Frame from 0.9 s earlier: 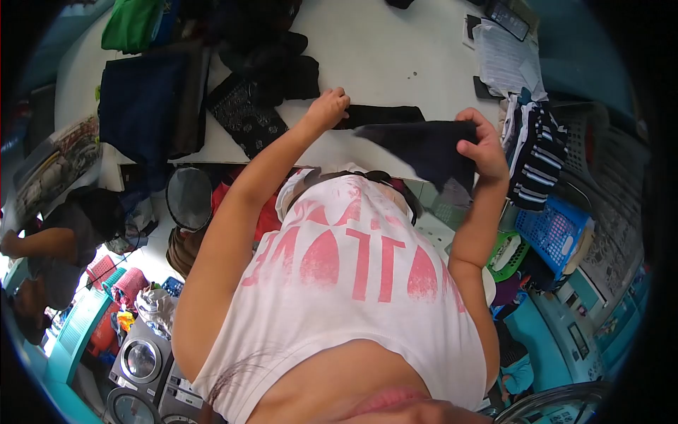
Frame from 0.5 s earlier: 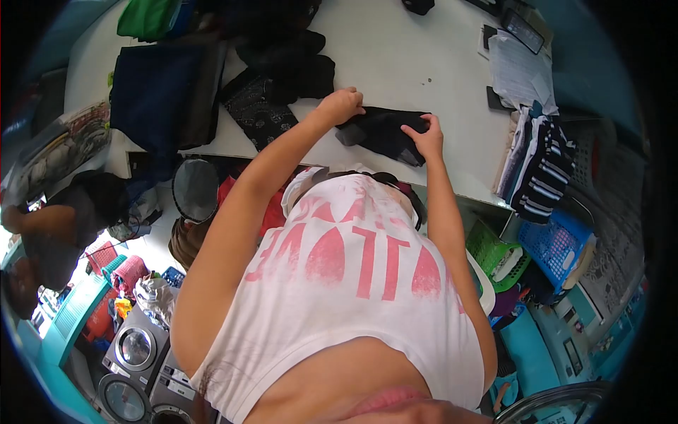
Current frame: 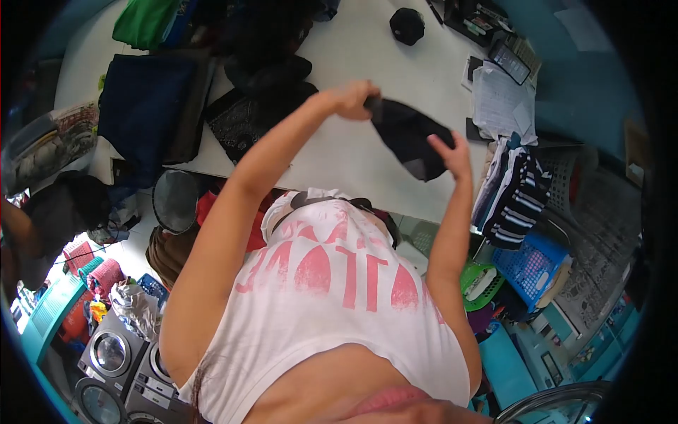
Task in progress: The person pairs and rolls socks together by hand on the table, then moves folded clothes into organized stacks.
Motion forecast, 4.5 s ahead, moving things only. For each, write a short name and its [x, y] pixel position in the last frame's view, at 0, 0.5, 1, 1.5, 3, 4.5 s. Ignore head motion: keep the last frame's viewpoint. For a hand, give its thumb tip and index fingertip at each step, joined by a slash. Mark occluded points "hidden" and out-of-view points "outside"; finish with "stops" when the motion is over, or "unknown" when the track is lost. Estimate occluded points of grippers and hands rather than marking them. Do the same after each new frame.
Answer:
dark sock with grey heel and toe: [409, 136] [461, 62] [467, 70] stops
bunch of rolled black socks: [286, 85] [286, 85] [309, 77] [388, 36] [397, 15] [397, 15]
left hand: [365, 112]/[377, 103] [312, 104]/[314, 97] [300, 84]/[256, 82] [376, 32]/[372, 19] [131, 235]/[119, 239] outside
right hand: [430, 137]/[435, 134] [458, 80]/[476, 71] [389, 4]/[419, 1] [359, 64]/[371, 42] [317, 205]/[305, 162] [388, 105]/[409, 95]

